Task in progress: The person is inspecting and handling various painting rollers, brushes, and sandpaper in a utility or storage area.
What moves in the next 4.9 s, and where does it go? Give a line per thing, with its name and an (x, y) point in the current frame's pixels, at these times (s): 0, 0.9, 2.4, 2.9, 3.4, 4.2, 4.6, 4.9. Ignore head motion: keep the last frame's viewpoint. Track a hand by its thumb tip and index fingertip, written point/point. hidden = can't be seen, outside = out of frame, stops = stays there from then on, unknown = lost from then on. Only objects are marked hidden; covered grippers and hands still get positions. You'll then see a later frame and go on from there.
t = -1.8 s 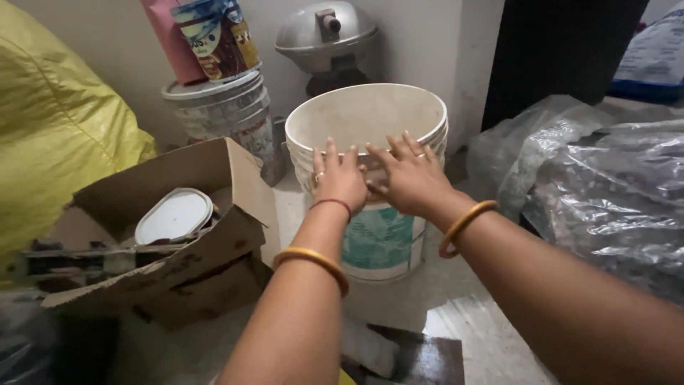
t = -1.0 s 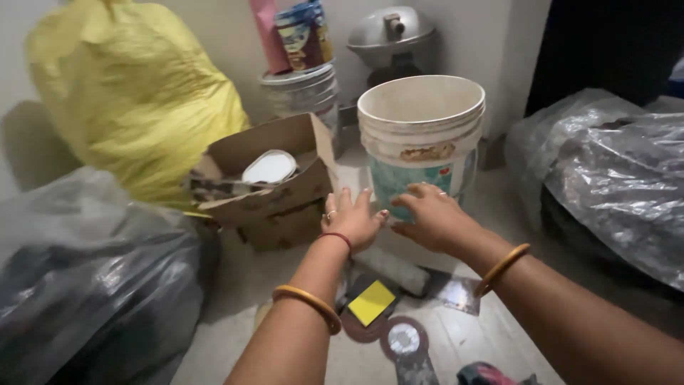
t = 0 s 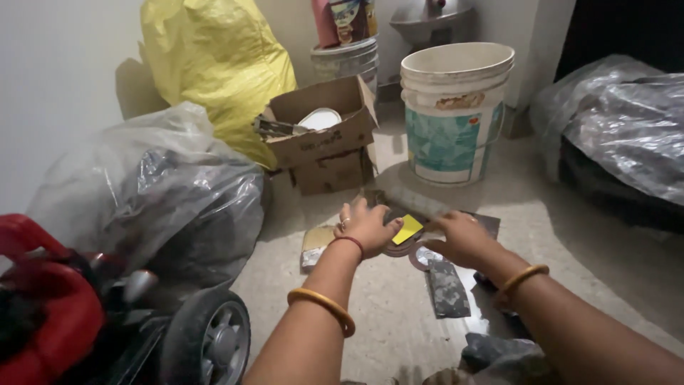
wide paintbrush with white paint-stained handle: (315, 255) (337, 236) (389, 222) (420, 220) (424, 222) (412, 230) (410, 235) (405, 243)
paint roller with grey handle: (404, 203) (404, 203) (404, 203) (404, 203) (379, 203) (352, 233) (338, 235) (341, 229)
left hand: (401, 225)/(387, 211) (349, 251)/(335, 238) (393, 213)/(399, 216) (383, 207)/(383, 219) (367, 231)/(362, 227) (353, 273)/(342, 265) (336, 281)/(329, 274) (335, 283)/(334, 267)
right hand: (424, 247)/(425, 227) (386, 266)/(388, 255) (384, 245)/(392, 210) (414, 214)/(419, 205) (417, 211)/(422, 204) (410, 218)/(412, 209) (420, 214)/(417, 211) (406, 226)/(409, 217)

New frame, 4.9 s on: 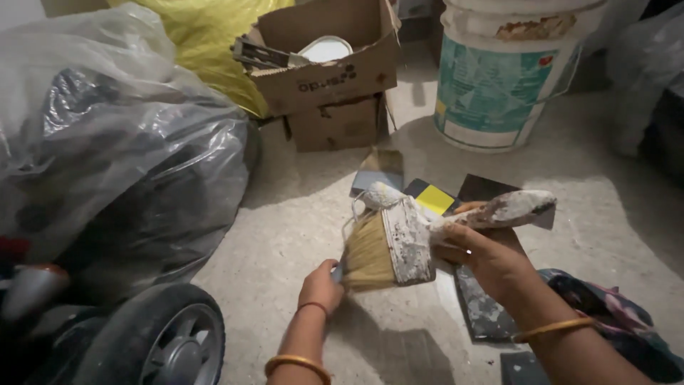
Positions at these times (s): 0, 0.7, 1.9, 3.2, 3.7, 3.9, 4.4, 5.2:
wide paintbrush with white paint-stained handle: (427, 235) (432, 222) (447, 222) (455, 227) (455, 225) (466, 222) (454, 211) (460, 209)
paint roller with grey handle: (353, 219) (362, 222) (380, 216) (389, 213) (386, 213) (385, 212) (386, 214) (392, 204)
left hand: (337, 284)/(337, 262) (318, 244)/(324, 244) (326, 246)/(335, 247) (332, 251)/(334, 251) (336, 249)/(338, 247) (335, 249)/(338, 247) (334, 247)/(345, 247) (340, 239)/(360, 245)
right hand: (454, 228)/(455, 213) (456, 220)/(463, 202) (471, 214)/(476, 206) (485, 217)/(482, 218) (486, 215)/(482, 216) (503, 206)/(504, 209) (495, 206)/(483, 208) (492, 206)/(498, 203)

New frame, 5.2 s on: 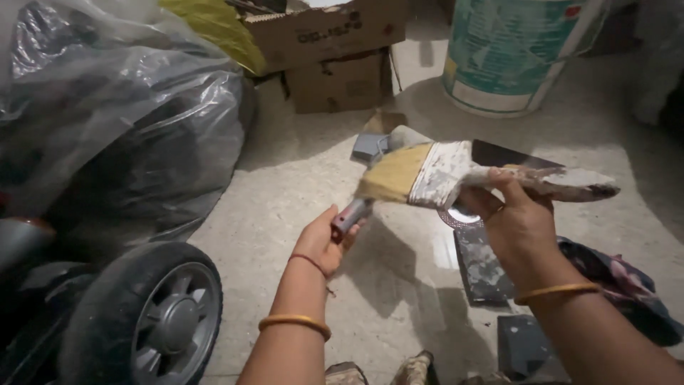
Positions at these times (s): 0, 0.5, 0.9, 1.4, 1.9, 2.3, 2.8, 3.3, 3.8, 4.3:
wide paintbrush with white paint-stained handle: (460, 175) (456, 175) (461, 168) (459, 165) (488, 151) (458, 182) (440, 189) (449, 185) (471, 179) (477, 176)
paint roller with grey handle: (383, 160) (415, 134) (406, 119) (415, 109) (448, 161) (433, 236) (427, 240) (428, 232) (430, 226) (431, 224)
left hand: (333, 205)/(354, 212) (366, 203)/(374, 204) (357, 197)/(366, 199) (360, 191)/(370, 190) (370, 207)/(371, 198) (346, 211)/(344, 198) (338, 210)/(335, 200) (328, 206)/(325, 197) (333, 195)/(326, 189) (350, 195)/(341, 193)
right hand: (495, 172)/(501, 170) (496, 167)/(494, 163) (499, 164)/(494, 163) (500, 163)/(499, 158) (527, 142)/(527, 137) (486, 173)/(491, 167) (470, 178)/(473, 175) (482, 175)/(483, 174) (508, 168)/(508, 164) (511, 168)/(509, 166)

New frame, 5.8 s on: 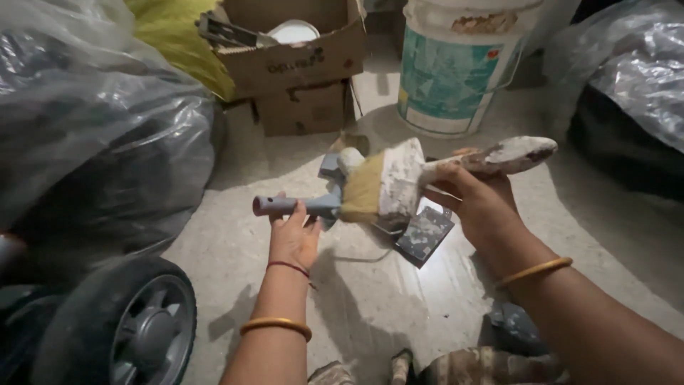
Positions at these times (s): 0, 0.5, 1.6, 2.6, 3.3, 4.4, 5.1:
wide paintbrush with white paint-stained handle: (417, 178) (436, 196) (437, 174) (432, 181) (430, 187) (432, 178) (445, 177)
paint roller with grey handle: (342, 198) (351, 200) (340, 213) (338, 218) (327, 220) (326, 224) (325, 230)
left hand: (300, 205)/(282, 196) (294, 198)/(282, 194) (294, 211)/(275, 217) (350, 229)/(336, 228) (337, 236)/(335, 228) (360, 237)/(341, 222) (355, 247)/(330, 225)
right hand: (446, 166)/(445, 161) (450, 186)/(457, 173) (459, 166)/(460, 160) (455, 175)/(462, 164) (452, 178)/(457, 169) (454, 177)/(460, 168) (466, 174)/(469, 166)

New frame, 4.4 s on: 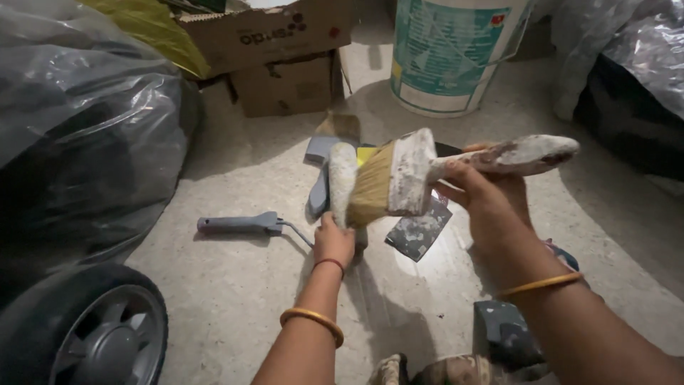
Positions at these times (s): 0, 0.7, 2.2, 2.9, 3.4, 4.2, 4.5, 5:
wide paintbrush with white paint-stained handle: (430, 169) (444, 168) (444, 168) (413, 189) (432, 183) (420, 190) (425, 180) (413, 193)
paint roller with grey handle: (315, 214) (315, 221) (319, 223) (296, 218) (315, 215) (320, 222) stops
left hand: (352, 228)/(332, 212) (346, 240)/(320, 216) (345, 231)/(325, 206) (323, 221)/(304, 200) (337, 217)/(321, 192) (359, 248)/(339, 213) (348, 239)/(324, 209) (340, 237)/(333, 209)
right hand: (455, 169)/(462, 158) (469, 164)/(472, 155) (458, 168)/(473, 154) (445, 181)/(448, 162) (451, 176)/(459, 159) (432, 185)/(443, 169) (451, 172)/(456, 159) (426, 188)/(434, 171)

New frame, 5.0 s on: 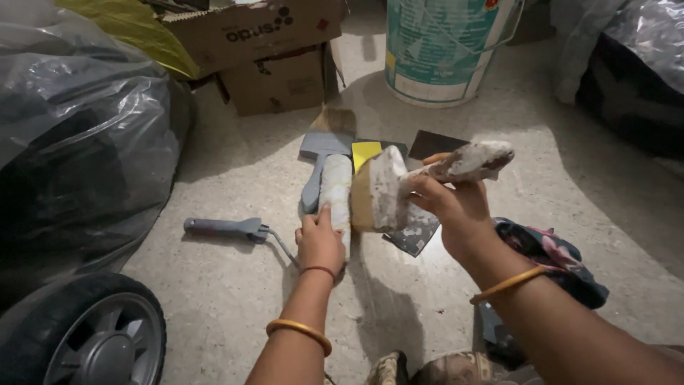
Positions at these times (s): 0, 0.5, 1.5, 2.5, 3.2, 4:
wide paintbrush with white paint-stained handle: (404, 185) (422, 160) (394, 175) (464, 138) (470, 152) (464, 150)
paint roller with grey handle: (315, 219) (312, 220) (314, 216) (313, 198) (316, 198) (304, 195)
left hand: (337, 234)/(328, 206) (325, 236)/(331, 210) (337, 221)/(319, 201) (328, 210)/(320, 186) (329, 207)/(322, 177) (314, 201)/(301, 175)
right hand: (416, 179)/(425, 161) (434, 160)/(443, 144) (412, 173)/(415, 156) (522, 111)/(515, 112) (519, 126)/(528, 123) (514, 121)/(518, 124)

